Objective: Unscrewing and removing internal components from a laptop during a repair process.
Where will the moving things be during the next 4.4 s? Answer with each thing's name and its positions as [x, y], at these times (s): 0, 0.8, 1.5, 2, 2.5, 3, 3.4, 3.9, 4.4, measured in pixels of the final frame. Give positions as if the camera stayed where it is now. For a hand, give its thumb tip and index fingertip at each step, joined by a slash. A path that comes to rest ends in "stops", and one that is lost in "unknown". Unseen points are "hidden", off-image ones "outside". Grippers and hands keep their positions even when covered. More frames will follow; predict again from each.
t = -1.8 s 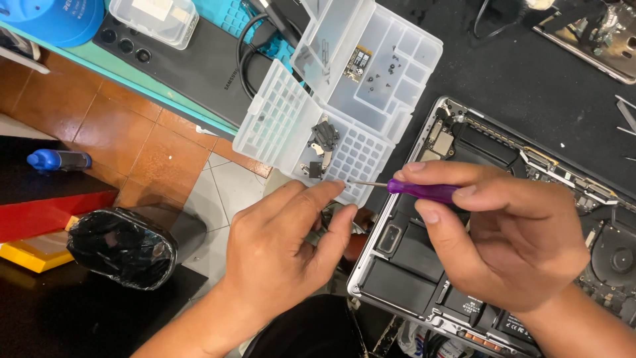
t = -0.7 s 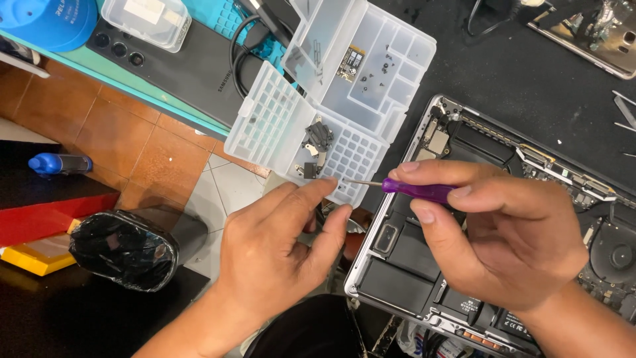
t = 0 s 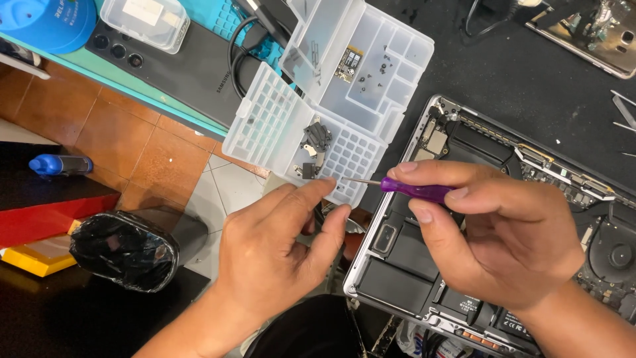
purple-handled screwdriver: [408, 189] [409, 193] [402, 201] outside [606, 134] [595, 142] stops
slim black screwdriver: hidden hidden hidden hidden hidden outside outside [421, 219] [419, 220]
left hand: [344, 209]/[333, 184] [345, 208]/[334, 183] [345, 211]/[332, 185] [359, 241]/[352, 219] [357, 258]/[358, 236] [371, 257]/[366, 239] [362, 256]/[355, 231] [341, 221]/[332, 194] [348, 215]/[338, 190]
right hand: [418, 212]/[453, 197] [421, 219]/[452, 204] [415, 227]/[438, 226] outside [595, 138]/[618, 139] outside [632, 175]/outside [433, 226]/[432, 226] [437, 229]/[431, 227]

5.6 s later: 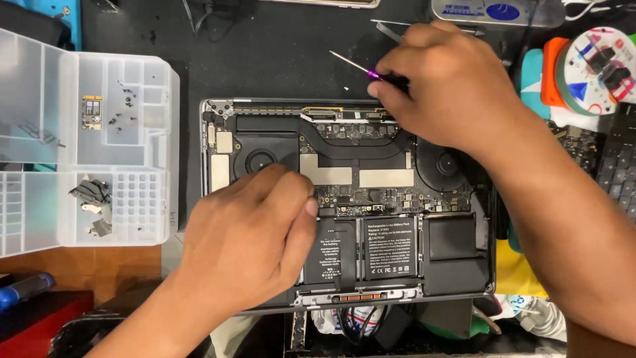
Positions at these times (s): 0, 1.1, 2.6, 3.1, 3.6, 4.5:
purple-handled screwdriver: [378, 77] [418, 233] [402, 241] [390, 237] [389, 231] [375, 211]
left hand: [302, 203]/[295, 206] [311, 200]/[302, 207] [306, 201]/[303, 218] [318, 208]/[309, 210] [323, 212]/[316, 201] [325, 221]/[306, 201]
right hand: [376, 89]/[383, 70] [437, 259]/[432, 210] [467, 260]/[422, 225] [458, 260]/[413, 220] [452, 248]/[408, 219] [423, 237]/[384, 197]

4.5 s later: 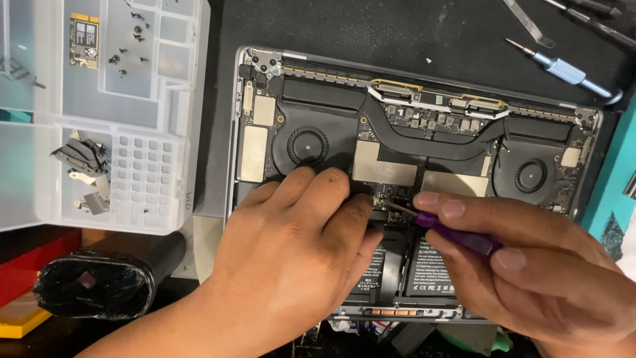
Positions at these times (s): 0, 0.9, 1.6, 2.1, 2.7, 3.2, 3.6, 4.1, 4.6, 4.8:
purple-handled screwdriver: [442, 229] [420, 218] [420, 227] [427, 223] [426, 221] [424, 233] [430, 237] [430, 244] [526, 35] [493, 26]
left hand: [378, 231]/[358, 203] [380, 231]/[362, 198] [316, 259]/[298, 246] [318, 253]/[307, 246] [317, 250]/[305, 245] [318, 247]/[306, 242] [319, 247]/[308, 241] [319, 249]/[308, 242] [312, 265]/[306, 247] [291, 291]/[293, 270]
right hand: [490, 266]/[447, 208] [456, 226]/[416, 193] [429, 241]/[449, 242] [418, 246]/[469, 245] [420, 244]/[465, 245] [426, 251]/[464, 261] [429, 252]/[462, 269] [457, 264]/[461, 270] [561, 50]/[560, 24] [508, 37]/[516, 34]

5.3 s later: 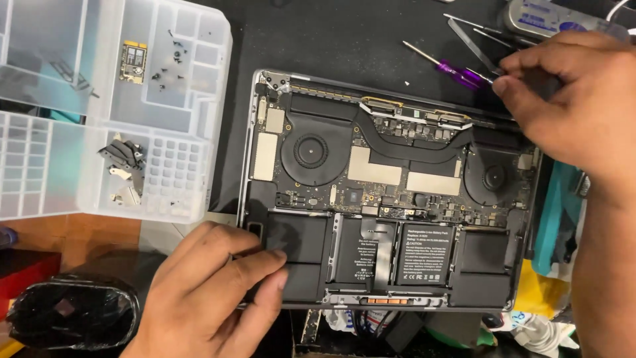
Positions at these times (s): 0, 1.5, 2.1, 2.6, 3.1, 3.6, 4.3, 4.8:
slim black screwdriver: [517, 45] [211, 218] [148, 223] [403, 182] [588, 265] [531, 302] [502, 304] [505, 299]
left hand: [284, 275]/[279, 257] [186, 251]/[159, 245] [182, 236]/[154, 214] [210, 260]/[206, 246] [388, 270]/[382, 266] [426, 256]/[418, 249] [425, 254]/[415, 251] [412, 249]/[409, 259]
right hand: [500, 76]/[507, 65] [281, 200]/[270, 209] [236, 183]/[242, 215] [412, 183]/[429, 156] [595, 274]/[616, 265] [544, 298]/[488, 271] [533, 334]/[501, 281] [480, 340]/[510, 295]

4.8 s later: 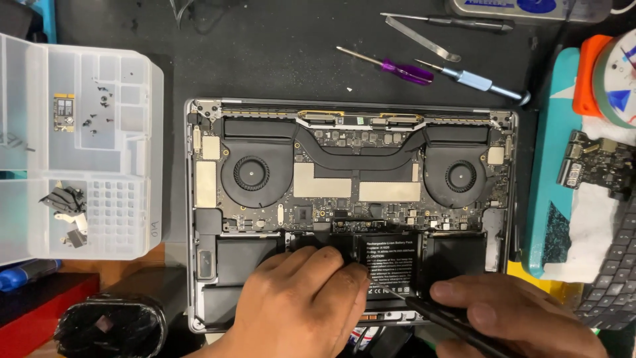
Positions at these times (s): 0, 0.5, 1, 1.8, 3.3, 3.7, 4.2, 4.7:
slim black screwdriver: [447, 322] [435, 347] [427, 345] [597, 320] [577, 232] [571, 226] [573, 224] [564, 228]
left hand: [355, 268]/[354, 279] [376, 300]/[368, 306] [375, 297]/[372, 308] [397, 315]/[378, 286] [391, 311]/[375, 282] [392, 312]/[376, 282] [394, 311]/[377, 282] [391, 318]/[376, 286]
right hand: outside/[471, 311] outside/[478, 346] outside [563, 301]/[591, 302] [553, 246]/outside [571, 242]/outside [572, 234]/outside [574, 249]/outside

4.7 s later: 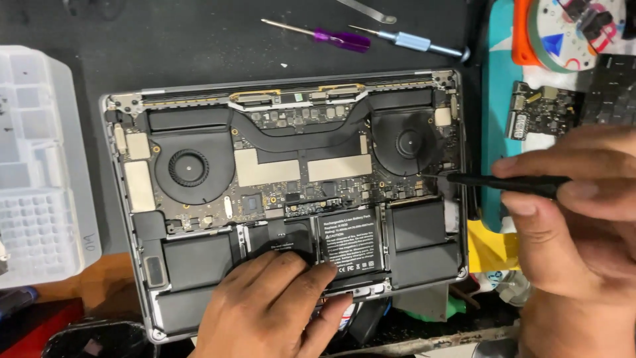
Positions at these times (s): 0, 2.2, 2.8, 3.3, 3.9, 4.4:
slim black screwdriver: [502, 183] [375, 33] stops
dark precision screwdriver with swivel cap: hidden hidden [574, 166] [550, 180] [528, 182] [528, 188]
left hand: [349, 299]/[333, 268] [307, 352]/outside [184, 314]/[174, 313] [231, 296]/[178, 240] stops

